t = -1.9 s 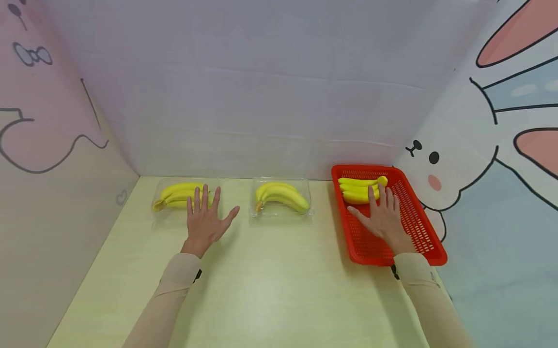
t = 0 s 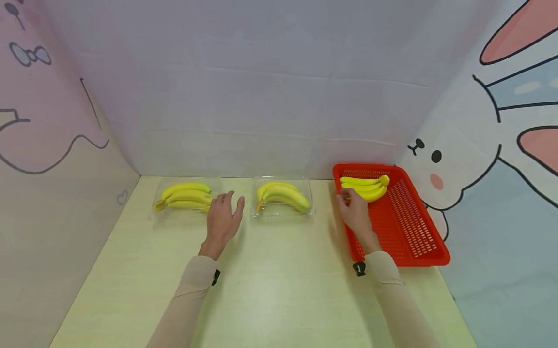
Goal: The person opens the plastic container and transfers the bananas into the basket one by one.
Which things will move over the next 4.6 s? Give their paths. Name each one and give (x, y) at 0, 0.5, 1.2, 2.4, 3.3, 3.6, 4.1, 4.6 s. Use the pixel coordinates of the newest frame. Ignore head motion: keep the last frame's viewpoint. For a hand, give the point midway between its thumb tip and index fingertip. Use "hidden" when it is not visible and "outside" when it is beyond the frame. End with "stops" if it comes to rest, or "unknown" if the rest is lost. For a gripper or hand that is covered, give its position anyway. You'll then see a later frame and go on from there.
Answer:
clear plastic clamshell container: (282, 196) (282, 196) (282, 196) (282, 196) (282, 198) (282, 201) (281, 204) (280, 209)
bunch of yellow bananas: (283, 193) (283, 193) (283, 193) (283, 193) (282, 195) (282, 197) (281, 200) (280, 204)
left hand: (237, 196) (243, 198) (247, 203) (252, 211) (252, 216) (252, 218) (250, 222) (249, 227)
right hand: (337, 194) (326, 196) (318, 203) (313, 210) (311, 216) (311, 218) (310, 222) (309, 227)

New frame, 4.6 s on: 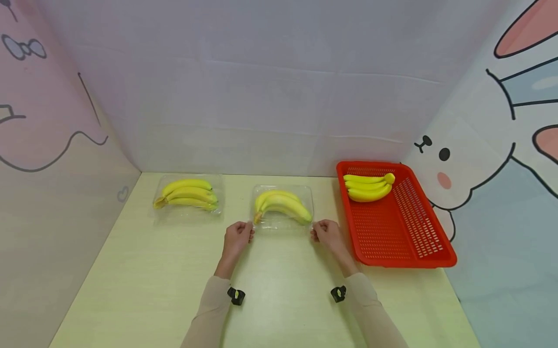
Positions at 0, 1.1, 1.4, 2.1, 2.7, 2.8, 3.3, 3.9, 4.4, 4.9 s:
clear plastic clamshell container: (282, 208) (283, 220) (283, 223) (284, 233) (284, 241) stops
bunch of yellow bananas: (282, 203) (283, 214) (283, 216) (284, 225) (284, 232) stops
left hand: (251, 226) (249, 240) (249, 244) (249, 254) (249, 264) (249, 265) (250, 268) (246, 262) stops
right hand: (312, 226) (314, 241) (315, 244) (316, 255) (317, 263) stops

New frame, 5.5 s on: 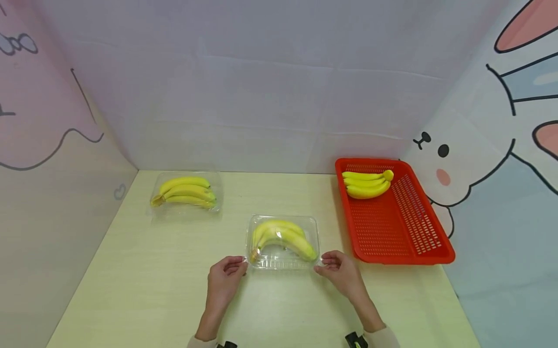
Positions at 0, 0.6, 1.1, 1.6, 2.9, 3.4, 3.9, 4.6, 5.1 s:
left hand: (245, 262) (245, 263) (244, 261) (244, 259) (242, 241) (243, 233) (244, 226) (247, 222) (248, 222)
right hand: (317, 266) (318, 266) (317, 262) (318, 270) (318, 265) (321, 261) (323, 257) (323, 242) (322, 226)

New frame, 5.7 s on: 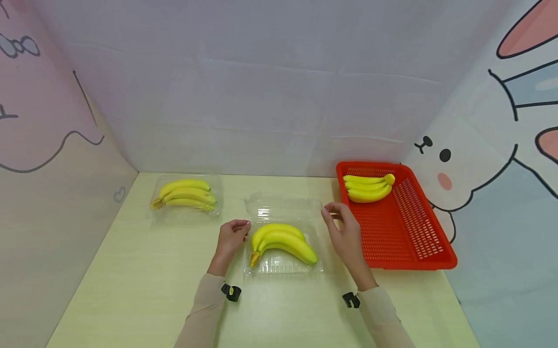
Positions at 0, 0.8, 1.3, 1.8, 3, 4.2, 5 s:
right hand: (323, 210) (321, 192) (318, 186) (315, 186) (312, 192) (311, 202) (310, 203)

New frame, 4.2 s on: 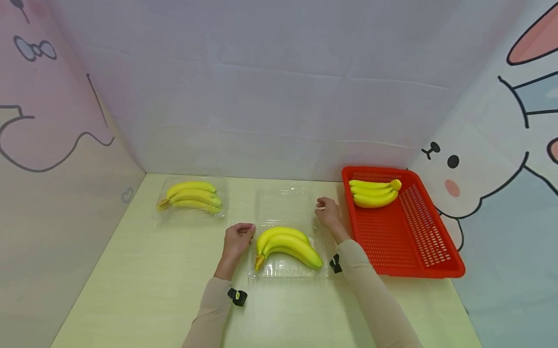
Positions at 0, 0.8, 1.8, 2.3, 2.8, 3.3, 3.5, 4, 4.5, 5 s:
right hand: (316, 206) (315, 206) (304, 213) (296, 218) (289, 225) (281, 234) (277, 238) (271, 249) (264, 259) (260, 266)

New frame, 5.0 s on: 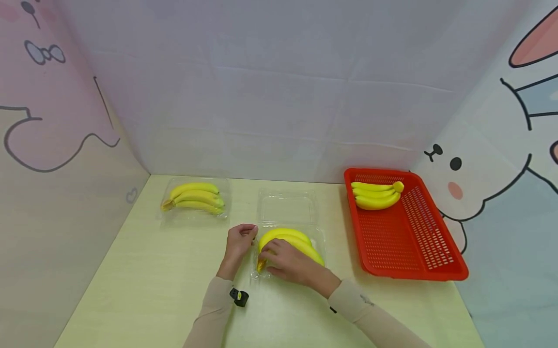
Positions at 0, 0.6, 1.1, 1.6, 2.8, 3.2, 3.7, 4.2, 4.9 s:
bunch of yellow bananas: (289, 242) (289, 242) (290, 241) (292, 241) (297, 247) (300, 244) (308, 235) (318, 226) (340, 213)
right hand: (262, 266) (257, 267) (256, 263) (262, 256) (295, 236) (306, 233) (322, 221) (343, 213) (378, 203)

